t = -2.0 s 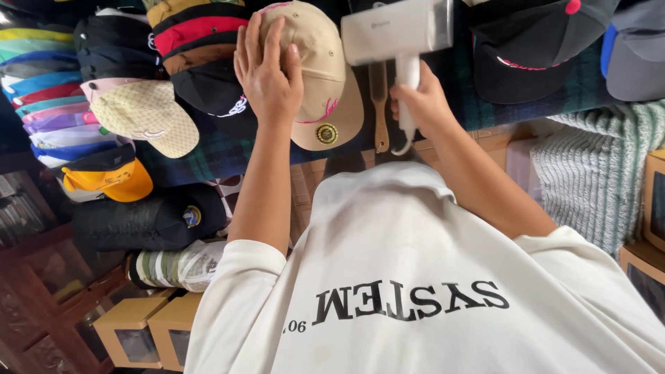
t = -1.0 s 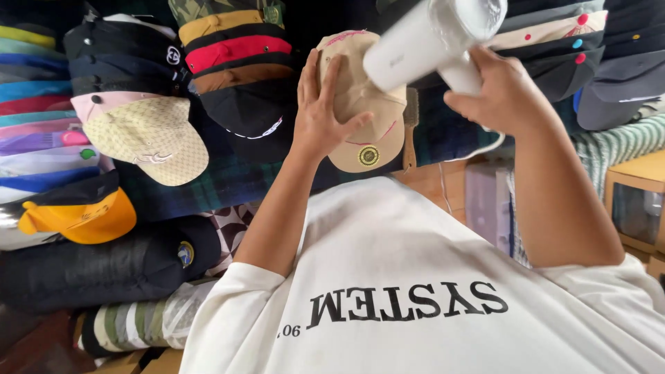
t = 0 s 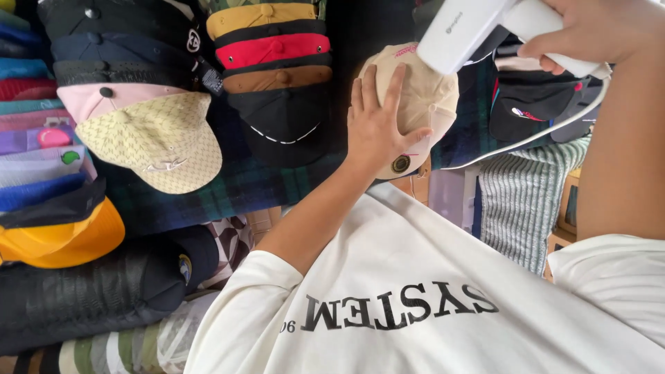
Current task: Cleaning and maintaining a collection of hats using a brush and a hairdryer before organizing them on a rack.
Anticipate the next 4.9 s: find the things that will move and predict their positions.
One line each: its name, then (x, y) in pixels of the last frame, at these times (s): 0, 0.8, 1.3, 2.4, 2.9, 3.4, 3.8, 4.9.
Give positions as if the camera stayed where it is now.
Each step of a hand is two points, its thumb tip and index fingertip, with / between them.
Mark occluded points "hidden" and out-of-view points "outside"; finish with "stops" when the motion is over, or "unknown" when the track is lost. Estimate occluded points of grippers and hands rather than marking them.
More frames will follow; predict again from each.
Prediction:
beige cap with pink lettering: (418, 106) (423, 106) (428, 112) (412, 117) (403, 111) (405, 118) (406, 134) (394, 97)
white handheld hairdryer: (480, 21) (498, 52) (503, 67) (408, 51) (364, 44) (338, 97) (315, 143) (415, 203)
left hand: (431, 135)/(400, 68) (426, 135)/(391, 63) (426, 136)/(392, 67) (401, 157)/(359, 110) (390, 185)/(365, 136) (386, 188)/(369, 144) (383, 181)/(361, 144) (377, 156)/(370, 145)
right hand: (523, 54)/(543, 54) (494, 105)/(490, 91) (501, 116)/(502, 106) (469, 80)/(454, 35) (416, 34)/(411, 7) unknown

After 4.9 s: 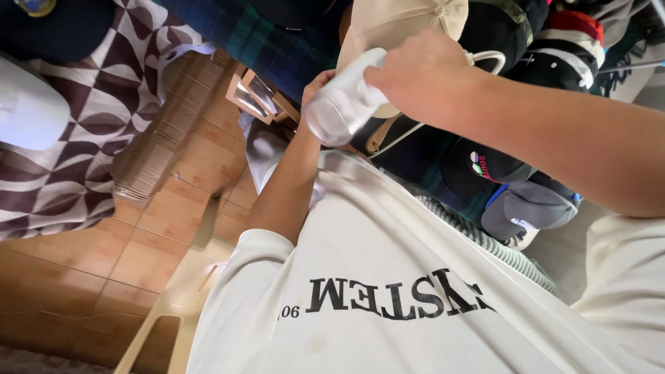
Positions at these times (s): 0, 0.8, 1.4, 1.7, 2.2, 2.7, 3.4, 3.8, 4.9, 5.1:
white handheld hairdryer: (348, 99) (401, 81) (433, 114) (403, 132) (396, 123) (378, 133) (401, 115) (348, 117) (403, 140) (416, 128)
left hand: (340, 80)/(341, 68) (341, 79)/(343, 83) (338, 79)/(335, 80) (350, 59)/(336, 66) (346, 55)/(328, 65) (342, 48)/(331, 53) (342, 44)/(339, 52) (345, 43)/(336, 52) (348, 23)/(333, 48) (345, 30)/(333, 52)
right hand: (413, 83)/(387, 80) (446, 115)/(439, 69) (401, 129)/(413, 130) (366, 127)/(376, 127) (393, 114)/(398, 108) (345, 134)/(350, 138) (399, 112)/(393, 114) (317, 125)/(331, 137) (362, 128)/(374, 129) (362, 116)/(384, 119)

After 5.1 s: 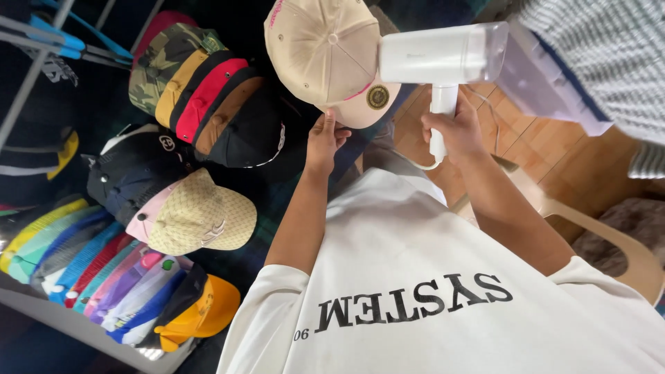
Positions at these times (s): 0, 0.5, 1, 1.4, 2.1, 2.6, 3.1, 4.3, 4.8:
white handheld hairdryer: (444, 60) (368, 4) outside outside outside stops
left hand: (328, 110)/(340, 118) (336, 110)/(343, 110) (337, 107)/(344, 109) (333, 117)/(339, 118) (312, 106)/(302, 103) (309, 7)/outside (299, 28)/(268, 8) (284, 18)/(270, 2) (277, 3)/outside
right hand: (424, 124)/(428, 97) (388, 64)/(397, 35) outside (454, 13)/(452, 15) outside/(444, 1) outside (330, 3)/outside (291, 7)/outside outside

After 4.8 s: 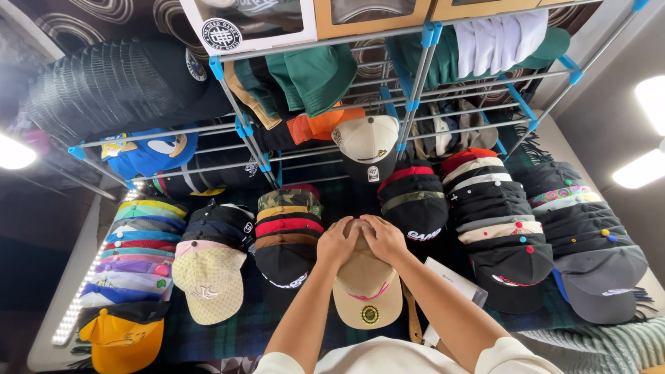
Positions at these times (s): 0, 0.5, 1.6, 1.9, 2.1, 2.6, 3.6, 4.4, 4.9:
left hand: (358, 227)/(353, 219) (334, 226)/(343, 221) (334, 288)/(348, 294) (334, 290)/(349, 295) (336, 293)/(350, 297) (343, 307)/(352, 309) (333, 282)/(347, 290) (330, 275)/(346, 285) (328, 276)/(345, 288)
right hand: (365, 228)/(361, 219) (375, 226)/(371, 218) (396, 285)/(390, 282) (396, 286)/(390, 284) (397, 287)/(391, 285) (393, 304)/(387, 303) (398, 277)/(390, 283) (404, 263)/(396, 277) (400, 263)/(392, 279)

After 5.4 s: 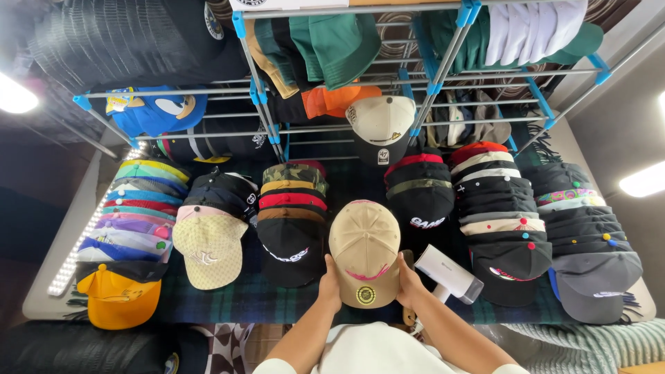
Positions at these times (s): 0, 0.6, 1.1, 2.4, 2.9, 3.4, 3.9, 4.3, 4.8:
left hand: (327, 254)/(345, 269) (328, 267)/(349, 275) (330, 278)/(349, 287) (367, 217)/(368, 203) stops
right hand: (400, 252)/(386, 266) (402, 263)/(379, 278) (399, 278)/(387, 285) (371, 221)/(370, 209) stops

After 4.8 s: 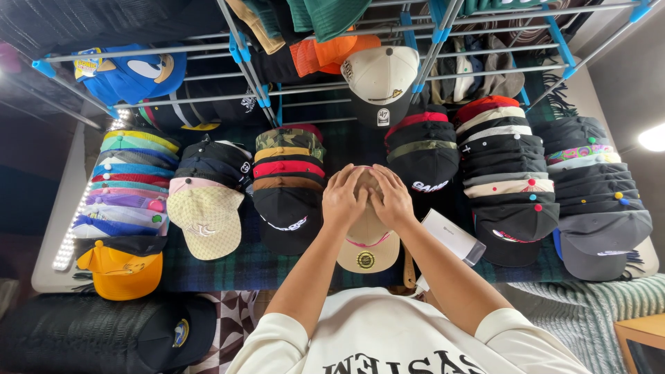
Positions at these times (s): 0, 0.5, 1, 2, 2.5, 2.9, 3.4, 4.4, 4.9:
beige cap with pink lettering: (367, 222) (367, 218) (366, 214) (369, 145) (371, 158) (383, 166) (404, 220) (412, 214) (434, 248)
left hand: (363, 187)/(363, 169) (339, 186)/(344, 175) (339, 236)/(339, 233) (349, 202)/(346, 195) (338, 199)/(347, 190) (307, 207)/(309, 195) (358, 212)/(361, 204) (354, 224)/(355, 220) (377, 252)/(381, 244)
right hand: (371, 192)/(370, 171) (399, 190)/(394, 181) (399, 237)/(396, 229) (427, 183)/(414, 170) (428, 191)/(414, 184) (479, 182)/(473, 183) (435, 205)/(439, 183) (461, 213)/(445, 204) (458, 221)/(446, 198)

